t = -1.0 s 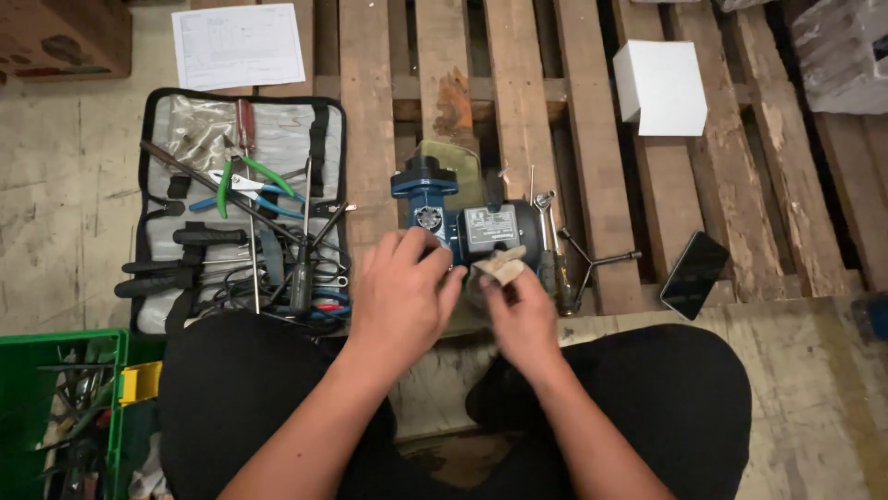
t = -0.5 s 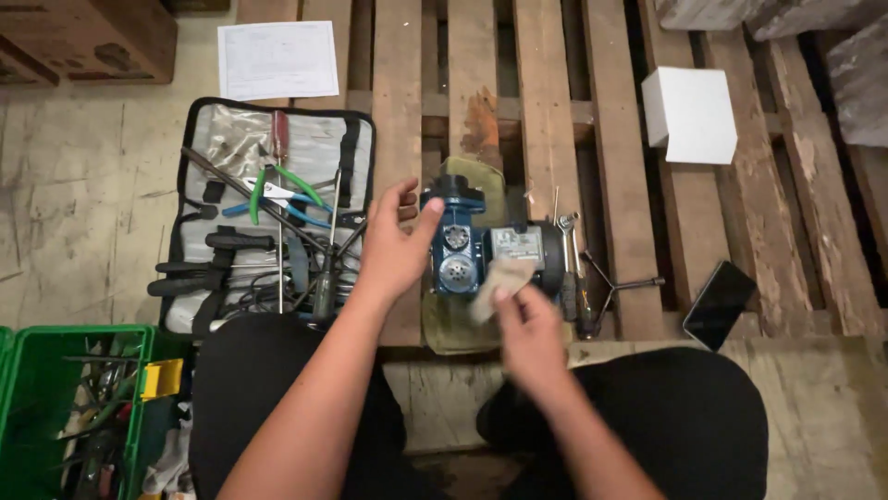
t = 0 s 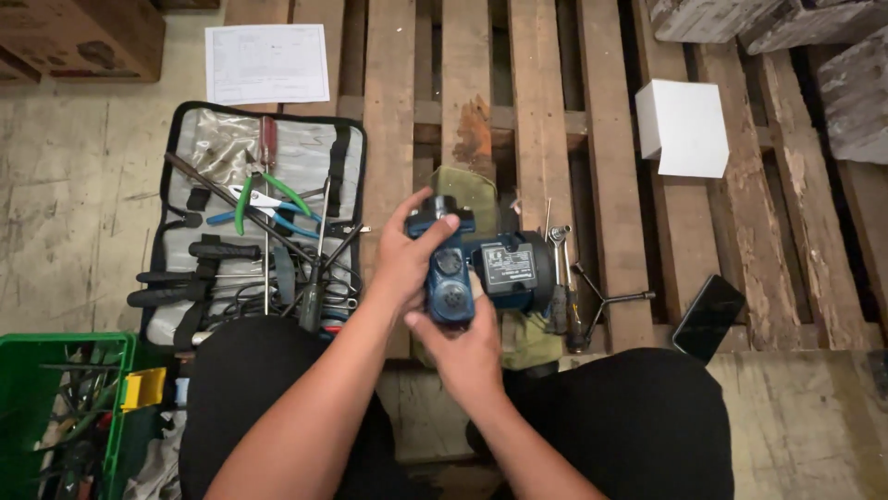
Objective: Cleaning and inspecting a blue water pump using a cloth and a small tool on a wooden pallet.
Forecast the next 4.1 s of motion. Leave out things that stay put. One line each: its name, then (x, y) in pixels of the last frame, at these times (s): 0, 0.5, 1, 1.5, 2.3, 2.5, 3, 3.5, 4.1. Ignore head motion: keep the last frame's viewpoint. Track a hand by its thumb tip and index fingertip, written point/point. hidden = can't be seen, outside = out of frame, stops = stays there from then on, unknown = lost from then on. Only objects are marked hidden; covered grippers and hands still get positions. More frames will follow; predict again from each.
blue water pump: (475, 267) (465, 239) (460, 246) (455, 249) (461, 266) (462, 262) (463, 261) (454, 254) (455, 252)
small beige wiping cloth: (475, 289) (467, 332) (489, 327) (483, 327) (496, 328) (503, 320) (502, 318) (504, 322) (545, 299)
small round metal cap: hidden hidden hidden (370, 212) (370, 212) hidden hidden hidden (519, 273)
left hand: (454, 221)/(426, 191) (409, 238)/(410, 206) (428, 281)/(429, 234) (425, 279)/(422, 244) (384, 246)/(381, 239) (366, 227)/(374, 209) (365, 207)/(368, 207) (526, 288)/(538, 260) (530, 290)/(532, 260)
right hand: (405, 320)/(457, 288) (458, 331)/(478, 274) (505, 297)/(493, 245) (495, 309)/(488, 255) (516, 317)/(511, 251) (513, 315)/(510, 248) (511, 314)/(511, 248) (523, 305)/(531, 260) (533, 257)/(546, 266)

